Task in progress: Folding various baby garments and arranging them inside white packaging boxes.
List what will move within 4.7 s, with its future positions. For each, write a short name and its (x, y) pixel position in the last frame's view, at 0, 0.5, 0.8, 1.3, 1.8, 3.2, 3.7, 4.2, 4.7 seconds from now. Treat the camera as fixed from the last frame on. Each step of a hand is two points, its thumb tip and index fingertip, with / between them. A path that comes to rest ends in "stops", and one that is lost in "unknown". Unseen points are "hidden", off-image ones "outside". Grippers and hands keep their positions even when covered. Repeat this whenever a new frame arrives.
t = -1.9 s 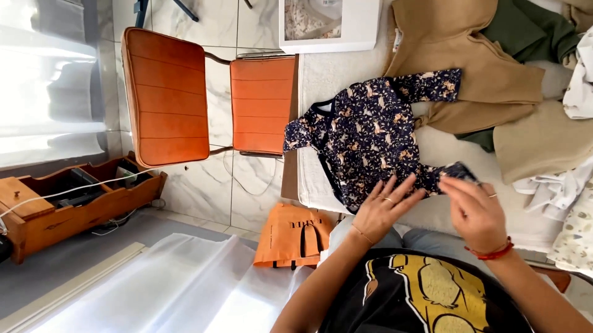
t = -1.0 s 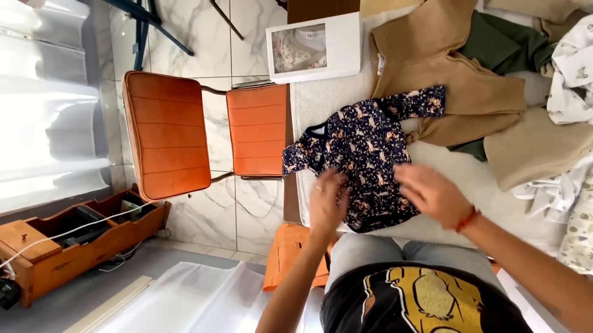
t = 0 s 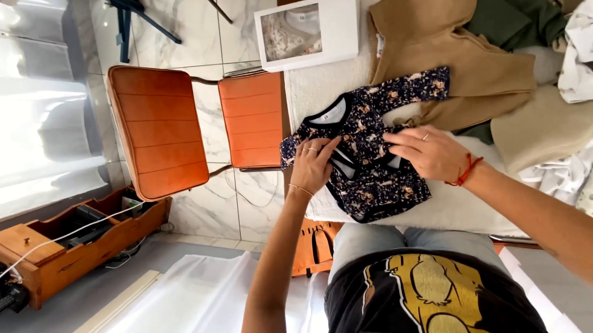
navy patterned baby bodysuit: (372, 180) (374, 178) (374, 178) (374, 180) (374, 178) (447, 177) stops
empty white box with window lid: hidden hidden hidden hidden hidden outside (484, 120) (416, 182) (418, 178)
left hand: (327, 158)/(339, 138) (332, 166)/(330, 162) (326, 151)/(335, 158) (340, 198)/(363, 180) (327, 157)/(328, 163) (413, 164)/(423, 147) (525, 145)/(506, 93) (442, 198)/(417, 153) (410, 186)/(415, 171)
right hand: (404, 149)/(391, 148) (414, 137)/(406, 137) (417, 134)/(405, 134) (426, 171)/(391, 171) (406, 137)/(408, 132) outside (541, 160)/(571, 85) (456, 218)/(464, 148) (561, 178)/(502, 150)

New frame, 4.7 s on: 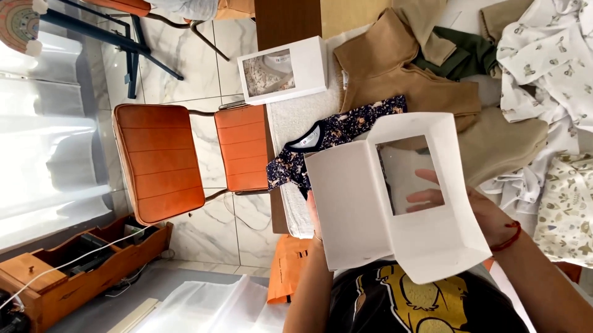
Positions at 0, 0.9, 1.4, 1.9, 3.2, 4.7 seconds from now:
empty white box with window lid: (389, 196) hidden hidden (541, 140) stops
tan baby pants: (389, 76) (389, 76) (394, 80) (433, 81) (355, 200) (352, 199)
tan baby pants: hidden hidden (396, 79) (441, 79) (354, 201) (351, 199)
left hand: (363, 203)/(371, 190) (376, 118)/(365, 110) (380, 90)/(354, 92) (445, 88)/(437, 87) (328, 232)/(323, 233) (316, 217)/(320, 216)

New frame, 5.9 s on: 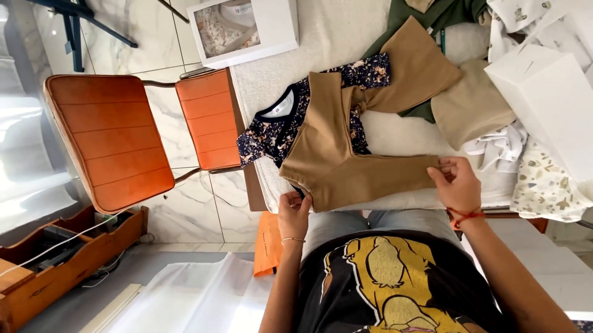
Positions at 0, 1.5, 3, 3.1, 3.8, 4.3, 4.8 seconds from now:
tan baby pants: (341, 165) (306, 182) (322, 165) (320, 168) (320, 166) (328, 165) (322, 165)
left hand: (309, 196)/(296, 196) (323, 192)/(315, 188) (295, 148)/(287, 147) (296, 150)/(288, 149) (290, 140)/(287, 146) (289, 138)/(285, 144) (295, 141)/(282, 138)
right hand: (428, 170)/(441, 164) (350, 190)/(345, 183) (424, 142)/(424, 136) (416, 142)/(415, 136) (412, 138)/(420, 126) (413, 131)/(419, 126) (404, 142)/(419, 125)

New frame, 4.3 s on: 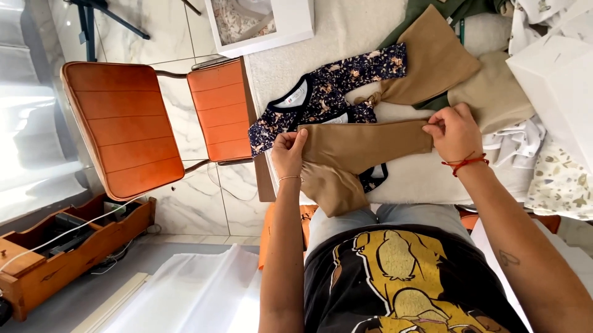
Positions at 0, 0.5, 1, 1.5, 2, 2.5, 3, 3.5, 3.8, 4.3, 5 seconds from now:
tan baby pants: (347, 155) (346, 153) (357, 161) (355, 171) (356, 147) (357, 150) (350, 160) (363, 169) (374, 200) (375, 208) (363, 197)
tan baby pants: (347, 155) (343, 154) (344, 175) (353, 172) (341, 172) (326, 171) (309, 170) stops
left hand: (303, 131)/(299, 137) (310, 133)/(297, 130) (308, 173)/(316, 170) (318, 199)/(330, 203) (364, 171)/(367, 153) (356, 171)/(354, 154) (343, 189)/(323, 167) (327, 211)/(317, 204) (340, 216)/(317, 195) (342, 207)/(329, 201) (332, 230)/(317, 220)
right hand: (428, 127)/(435, 122) (420, 138)/(436, 121) (451, 130)/(447, 126) (455, 192)/(442, 202) (378, 158)/(382, 147) (372, 162)/(377, 154) (365, 172)/(362, 165) (407, 184)/(405, 175) (425, 197)/(424, 187) (422, 202)/(419, 191) (416, 195)/(415, 186)

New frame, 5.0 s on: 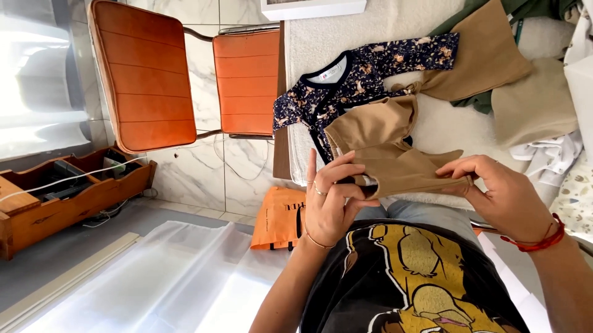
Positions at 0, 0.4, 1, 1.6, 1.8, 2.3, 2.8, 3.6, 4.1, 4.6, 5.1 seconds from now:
tan baby pants: (403, 178) (397, 190) (393, 171) (451, 170) (456, 170) (436, 185) (429, 177) (434, 192) (435, 180) (446, 177) (456, 186)
left hand: (374, 202)/(358, 191) (352, 185)/(337, 185) (367, 172)/(357, 155) (425, 198)/(412, 190) (392, 166)/(391, 156) (392, 186)/(423, 150) (395, 165)/(394, 158) (393, 190)/(400, 177) (442, 180)/(436, 184) (444, 191)/(446, 198) (416, 210)/(418, 211)
right hand: (453, 185)/(453, 177) (433, 216)/(437, 204) (417, 170)/(414, 155) (493, 179)/(480, 171) (512, 169)/(480, 156) (498, 162)/(436, 159) (455, 164)/(455, 160) (460, 190)/(464, 173) (456, 209)/(464, 185) (452, 221)/(478, 179) (504, 211)/(506, 224)

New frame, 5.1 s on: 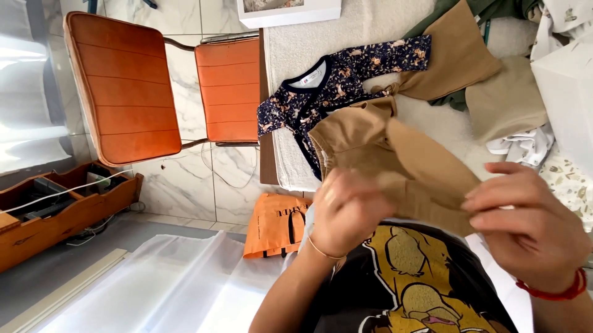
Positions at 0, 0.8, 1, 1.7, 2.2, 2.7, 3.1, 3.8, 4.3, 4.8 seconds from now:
tan baby pants: (426, 185) (463, 231) (452, 203) (389, 168) (395, 170) (350, 64) (326, 65) (326, 65) (326, 65) hidden
tan baby pants: (352, 143) (352, 143) (352, 143) (352, 143) (352, 143) (352, 143) (355, 154) (366, 213) (293, 40) (298, 29)
left hand: (393, 210)/(394, 211) (403, 232)/(417, 231) (388, 213)/(409, 203) (351, 191)/(348, 189) (356, 158)/(350, 165) (286, 71)/(286, 63) (326, 153)/(313, 147) (342, 231)/(329, 223) (291, 68)/(287, 74) (283, 63)/(277, 67)

